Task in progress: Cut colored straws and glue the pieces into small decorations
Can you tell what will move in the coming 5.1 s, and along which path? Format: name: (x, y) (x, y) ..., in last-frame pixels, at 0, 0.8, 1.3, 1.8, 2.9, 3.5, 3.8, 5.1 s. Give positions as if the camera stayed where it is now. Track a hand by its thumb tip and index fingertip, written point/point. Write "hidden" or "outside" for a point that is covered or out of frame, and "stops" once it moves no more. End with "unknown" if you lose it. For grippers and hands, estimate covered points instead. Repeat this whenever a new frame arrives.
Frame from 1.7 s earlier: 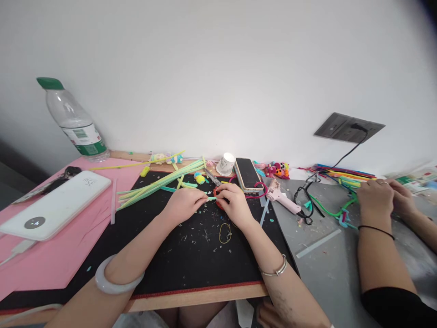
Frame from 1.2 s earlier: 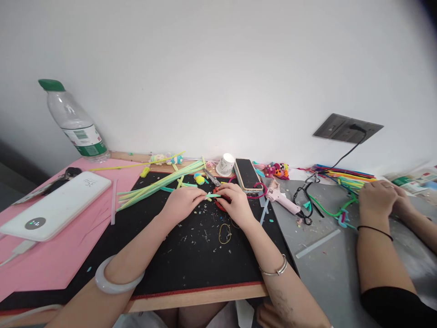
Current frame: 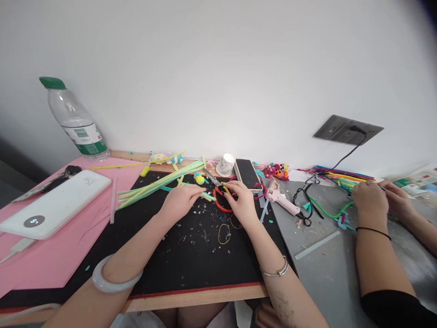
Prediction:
teal straw piece: (166, 189) (166, 189) (166, 189) (166, 189) (166, 189) hidden hidden (211, 199)
pale yellow straw piece: hidden hidden (213, 200) (214, 196) (215, 196) (216, 191) (220, 188) hidden
left hand: (201, 192)/(207, 192) (183, 181)/(184, 179) (213, 201)/(212, 204) (212, 196)/(210, 205) (210, 198)/(212, 203) (193, 181)/(195, 182) (181, 188)/(180, 180) (210, 195)/(215, 189)
right hand: (227, 193)/(222, 186) (230, 190)/(228, 197) (219, 195)/(222, 202) (218, 197)/(221, 199) (217, 200)/(218, 202) (224, 194)/(224, 195) (226, 193)/(218, 186) (212, 203)/(212, 201)

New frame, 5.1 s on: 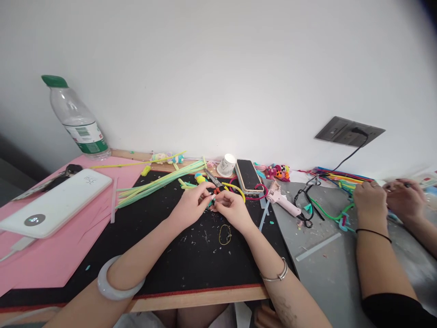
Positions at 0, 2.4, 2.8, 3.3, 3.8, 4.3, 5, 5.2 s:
teal straw piece: (212, 200) hidden hidden hidden hidden (223, 212) hidden hidden
right hand: (213, 204)/(213, 202) (202, 215)/(202, 218) (207, 211)/(207, 214) (203, 215)/(202, 218) (209, 210)/(210, 212) (219, 197)/(218, 201) (213, 203)/(214, 202) (212, 203)/(213, 198)

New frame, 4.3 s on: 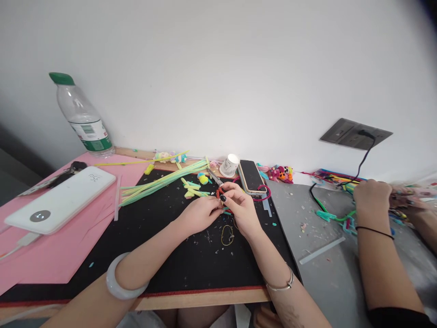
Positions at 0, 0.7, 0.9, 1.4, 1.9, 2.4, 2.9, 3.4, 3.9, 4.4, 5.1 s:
teal straw piece: (226, 212) hidden hidden hidden hidden (219, 192) (219, 191) (219, 196) (212, 192) (207, 185) (200, 176)
left hand: (223, 209)/(222, 214) (221, 208)/(220, 210) (222, 209)/(221, 212) (217, 205)/(216, 209) (217, 204)/(217, 208) (215, 195)/(214, 201) (214, 194)/(214, 198) (216, 198)/(215, 203) (211, 192)/(212, 190) (208, 189)/(208, 187) (200, 180)/(199, 186)
right hand: (222, 197)/(221, 201) (216, 203)/(217, 202) (215, 204)/(216, 198) (218, 202)/(209, 197) (221, 200)/(211, 196) (235, 187)/(230, 185) (226, 194)/(222, 195) (226, 194)/(224, 192) (230, 191)/(231, 192) (230, 191)/(230, 191) (233, 191)/(231, 187)

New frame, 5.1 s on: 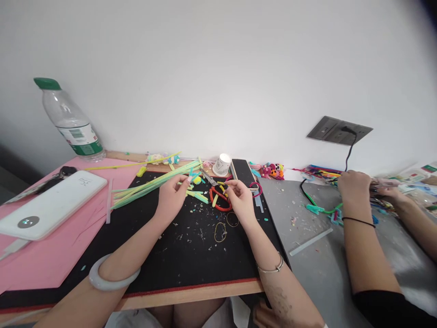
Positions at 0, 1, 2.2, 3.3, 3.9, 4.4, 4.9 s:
pink hot glue gun: hidden hidden (282, 195) (282, 195) (278, 191) (277, 192) (277, 174)
teal straw piece: (192, 176) (207, 208) (208, 213) (215, 199) (209, 191) (208, 189) (206, 184)
pale yellow straw piece: (215, 200) (226, 189) (215, 190) hidden hidden hidden hidden
left hand: (192, 180)/(191, 186) (207, 200)/(197, 208) (202, 191)/(204, 190) (210, 198)/(208, 202) (202, 192)/(202, 200) (201, 190)/(202, 197) (198, 187)/(201, 194)
right hand: (225, 189)/(223, 185) (233, 183)/(231, 186) (223, 189)/(222, 189) (219, 193)/(218, 198) (281, 196)/(285, 186) (283, 196)/(283, 187) (271, 182)/(269, 175)

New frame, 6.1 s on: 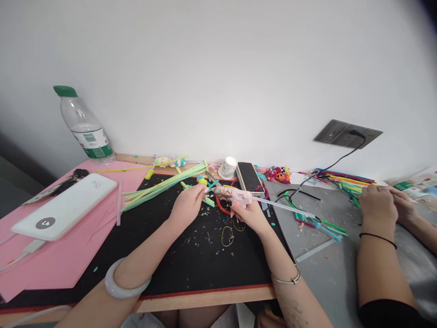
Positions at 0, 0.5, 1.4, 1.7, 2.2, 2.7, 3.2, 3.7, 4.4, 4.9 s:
pink hot glue gun: (238, 196) (239, 196) (241, 193) (261, 186) (284, 196) (278, 197) (285, 202) stops
teal straw piece: (212, 185) (212, 184) (212, 184) (211, 184) (211, 185) (214, 187) (215, 190) (216, 193) stops
left hand: (205, 190)/(205, 199) (204, 190)/(205, 199) (203, 189)/(204, 197) (202, 189)/(204, 196) (203, 189)/(204, 197) (206, 190)/(207, 199) (207, 191)/(208, 201) (210, 192)/(210, 202) (211, 192)/(210, 203) (212, 197)/(215, 192)
right hand: (231, 204)/(226, 202) (231, 203)/(228, 202) (236, 199)/(233, 205) (256, 189)/(255, 184) (286, 204)/(288, 195) (290, 197)/(289, 191) (220, 193)/(214, 185) (219, 195)/(215, 192) (221, 195)/(217, 195) (222, 195)/(219, 196)

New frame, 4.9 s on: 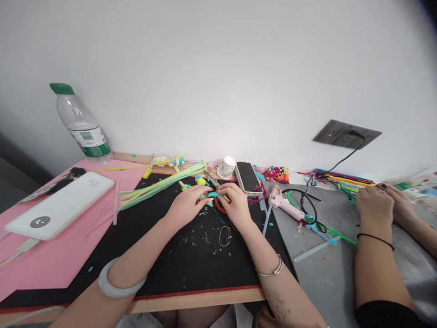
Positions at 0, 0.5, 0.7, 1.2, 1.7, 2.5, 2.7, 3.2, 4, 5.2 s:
teal straw piece: (214, 194) (212, 197) (212, 197) (205, 190) (202, 194) (203, 194) (204, 192) (204, 191) (203, 193) (203, 195)
left hand: (210, 197)/(213, 191) (209, 198)/(211, 197) (209, 199)/(209, 198) (202, 191)/(203, 190) (196, 195)/(198, 194) (196, 195)/(199, 194) (196, 193)/(199, 192) (196, 192)/(200, 191) (196, 192)/(201, 194) (196, 196)/(200, 198)
right hand: (220, 195)/(217, 195) (217, 198)/(214, 199) (217, 198)/(214, 199) (211, 191)/(207, 191) (206, 197)/(204, 192) (209, 195)/(206, 193) (212, 192)/(208, 195) (213, 192)/(210, 195) (211, 196)/(205, 193) (208, 198)/(203, 196)

